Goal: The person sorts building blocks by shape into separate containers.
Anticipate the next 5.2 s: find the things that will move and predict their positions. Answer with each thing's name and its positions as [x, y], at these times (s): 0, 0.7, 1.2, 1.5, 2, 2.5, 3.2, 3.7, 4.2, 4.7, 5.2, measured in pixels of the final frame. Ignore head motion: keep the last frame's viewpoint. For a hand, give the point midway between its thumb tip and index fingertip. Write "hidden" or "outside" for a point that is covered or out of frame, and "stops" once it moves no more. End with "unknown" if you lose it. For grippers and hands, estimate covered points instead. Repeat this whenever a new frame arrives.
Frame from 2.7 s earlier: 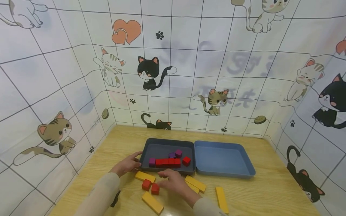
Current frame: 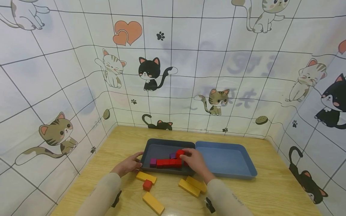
red cube: [180, 154] [189, 149] [190, 149] [190, 154] stops
red cube: [148, 185] [148, 185] [148, 185] [148, 185] [148, 185] [148, 185] [148, 185] [147, 185] [147, 185] [148, 183] [155, 175]
right hand: [183, 154] [193, 149] [193, 149] [193, 149] [191, 149] [178, 154] [155, 177] [150, 185] [149, 186] [150, 183] [157, 174]

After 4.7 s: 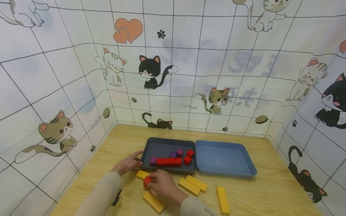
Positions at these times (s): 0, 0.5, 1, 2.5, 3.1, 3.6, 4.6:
red cube: [148, 182] [155, 173] [168, 164] [161, 161] stops
dark gray tray: [169, 155] [169, 155] [169, 155] [169, 155] [169, 155] [169, 155] [155, 152]
light blue tray: [225, 158] [225, 158] [225, 158] [225, 158] [225, 158] [224, 159] [208, 156]
left hand: [145, 159] [145, 159] [145, 158] [145, 158] [143, 157] [141, 155] [139, 147]
right hand: [150, 182] [157, 173] [171, 163] [199, 158] [241, 156] [256, 164] [240, 164]

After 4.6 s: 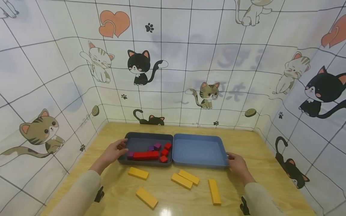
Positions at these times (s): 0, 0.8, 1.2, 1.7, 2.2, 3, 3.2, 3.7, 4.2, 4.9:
long yellow block: [138, 173] [138, 173] [138, 173] [139, 173] [139, 174] [146, 166] [151, 162] [167, 151] [176, 152] [182, 155]
dark gray tray: [146, 149] [136, 147] stops
light blue tray: [200, 151] [190, 150] stops
left hand: [130, 145] [140, 163] [139, 169] [138, 171] [138, 175] [145, 168] [150, 165] [166, 154] [175, 153] [182, 156]
right hand: [230, 157] [218, 156] stops

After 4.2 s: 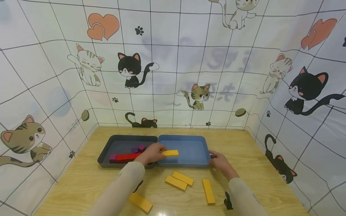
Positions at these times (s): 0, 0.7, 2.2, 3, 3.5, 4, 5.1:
long yellow block: [169, 154] [176, 157] [179, 161] stops
long yellow block: [141, 202] [141, 202] [141, 202] [141, 202] [141, 202] [143, 201] [148, 191]
left hand: [168, 155] [175, 157] [169, 160] [146, 179] [141, 193] [142, 197] [147, 191]

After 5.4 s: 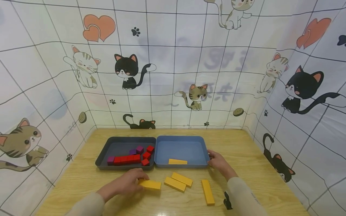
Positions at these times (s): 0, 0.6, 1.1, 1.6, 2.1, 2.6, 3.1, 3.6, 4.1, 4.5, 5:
long yellow block: [150, 184] [158, 166] [164, 154] [168, 150] [172, 152] [173, 154] [171, 156] stops
left hand: [148, 185] [157, 168] [163, 157] [168, 152] [171, 152] [172, 154] [171, 153] [172, 154] [170, 157] [171, 162] [174, 174]

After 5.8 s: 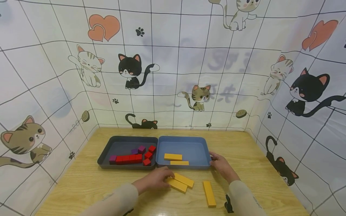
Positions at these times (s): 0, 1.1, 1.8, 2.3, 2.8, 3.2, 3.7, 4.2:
long yellow block: [177, 185] [177, 187] [176, 186] [176, 184] [175, 177] [175, 165] [173, 152] [171, 146]
left hand: [174, 183] [174, 187] [173, 185] [173, 183] [173, 178] [172, 166] [170, 153] [169, 147]

